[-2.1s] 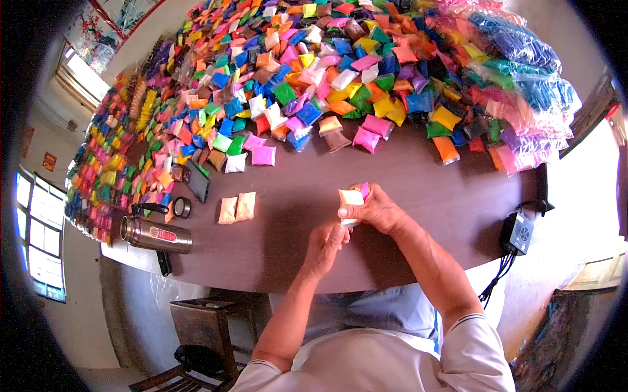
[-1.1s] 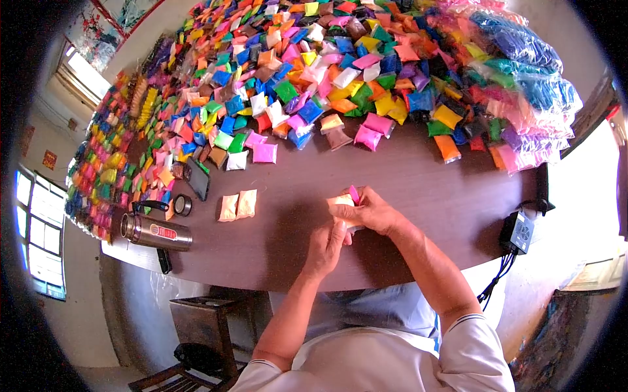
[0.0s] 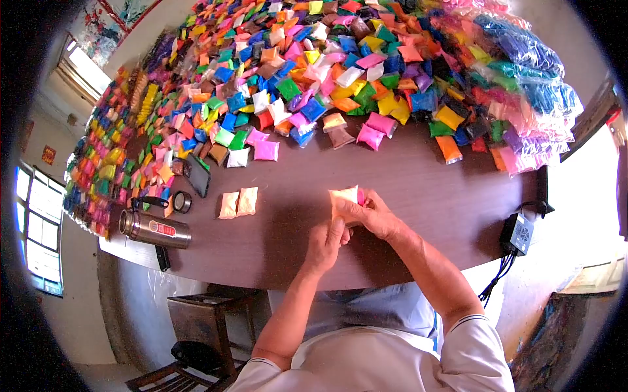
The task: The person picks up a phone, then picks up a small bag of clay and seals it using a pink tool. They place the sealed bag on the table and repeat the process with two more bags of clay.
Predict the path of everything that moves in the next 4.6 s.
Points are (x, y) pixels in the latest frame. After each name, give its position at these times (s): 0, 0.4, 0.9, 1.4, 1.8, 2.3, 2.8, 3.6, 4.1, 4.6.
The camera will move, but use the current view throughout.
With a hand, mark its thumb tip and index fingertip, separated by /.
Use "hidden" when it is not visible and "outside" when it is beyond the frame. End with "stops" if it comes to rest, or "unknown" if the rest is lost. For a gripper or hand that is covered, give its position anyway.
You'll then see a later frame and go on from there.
peach clay bag: (343, 203) (342, 203) (342, 204) (342, 204) (341, 204) (339, 203) (345, 192) (270, 196) stops
pink sealing tool: (361, 196) (360, 193) (360, 194) (359, 191) (357, 188) (357, 192) (364, 185) (275, 180) hidden hidden
left hand: (339, 219)/(346, 235) (337, 218)/(345, 238) (337, 218)/(345, 239) (336, 217)/(344, 240) (337, 218)/(345, 240) (336, 219)/(344, 241) (340, 221)/(345, 237) (349, 233)/(348, 233) (355, 236)/(355, 229) (354, 237)/(350, 226)
right hand: (340, 202)/(339, 218) (345, 195)/(344, 212) (338, 205)/(339, 213) (339, 198)/(336, 205) (341, 196)/(338, 204) (340, 204)/(341, 211) (342, 192)/(342, 195) (265, 195)/(277, 183) (265, 194)/(265, 183) (274, 192)/(270, 181)

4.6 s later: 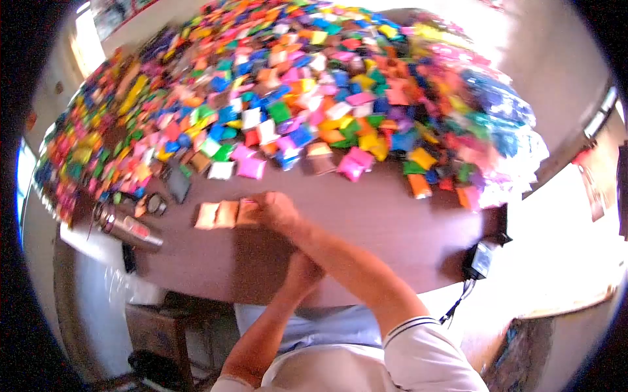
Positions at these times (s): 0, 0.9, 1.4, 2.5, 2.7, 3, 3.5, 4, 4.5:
pink sealing tool: hidden hidden (419, 121) hidden hidden (395, 139) hidden hidden hidden
light orange clay bag: hidden hidden (398, 117) (329, 150) stops
left hand: (331, 257)/(327, 247) (327, 252)/(326, 260) (327, 251)/(326, 259) (329, 252)/(326, 259) (329, 254)/(326, 259) (327, 254)/(326, 258) (354, 250)/(344, 257) (396, 248)/(385, 249) (390, 246)/(381, 248)
right hand: (255, 209)/(252, 197) (385, 129)/(388, 121) (407, 120)/(405, 126) (331, 162)/(335, 155) (345, 154)/(345, 151) (396, 142)/(400, 135) (398, 148)/(401, 138) (378, 155)/(383, 140) (378, 165)/(376, 148)

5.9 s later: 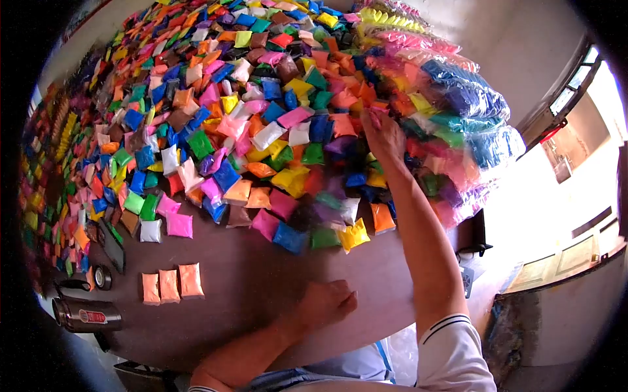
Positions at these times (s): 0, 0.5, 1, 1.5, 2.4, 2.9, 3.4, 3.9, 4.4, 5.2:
right hand: (362, 114)/(369, 115) (316, 154)/(321, 146) (317, 204)/(321, 189) (325, 117)/(329, 116) (336, 179)/(334, 167) (346, 142)/(347, 130) (226, 166)/(228, 139) (310, 147)/(306, 136) (181, 129)/(183, 115) (257, 138)/(255, 122)

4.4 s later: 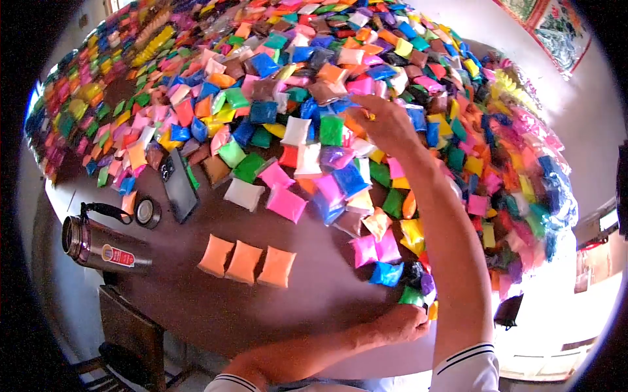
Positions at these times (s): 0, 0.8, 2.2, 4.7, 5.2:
right hand: (351, 113)/(354, 98) (406, 158)/(408, 141) (354, 159)/(360, 154) (270, 130)/(282, 121) (380, 144)/(383, 140)

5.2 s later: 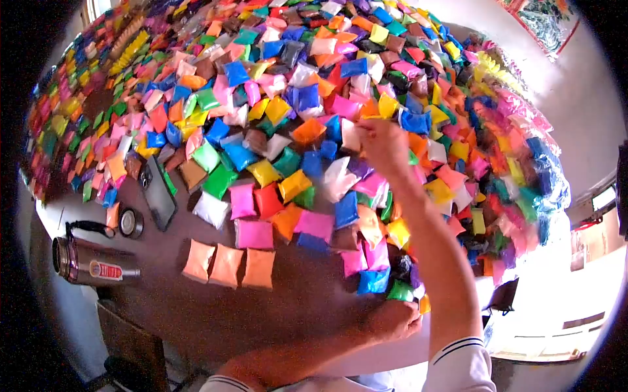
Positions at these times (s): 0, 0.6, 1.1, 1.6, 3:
light orange clay bag: (370, 227) (370, 227) (370, 227) (370, 227) (391, 222)
pale peach clay bag: (350, 135) (380, 150) (376, 163) (367, 165) (401, 206)
right hand: (357, 134)/(359, 130) (384, 161)/(394, 148) (381, 164)/(386, 154) (366, 169)/(369, 161) (418, 222)/(411, 226)

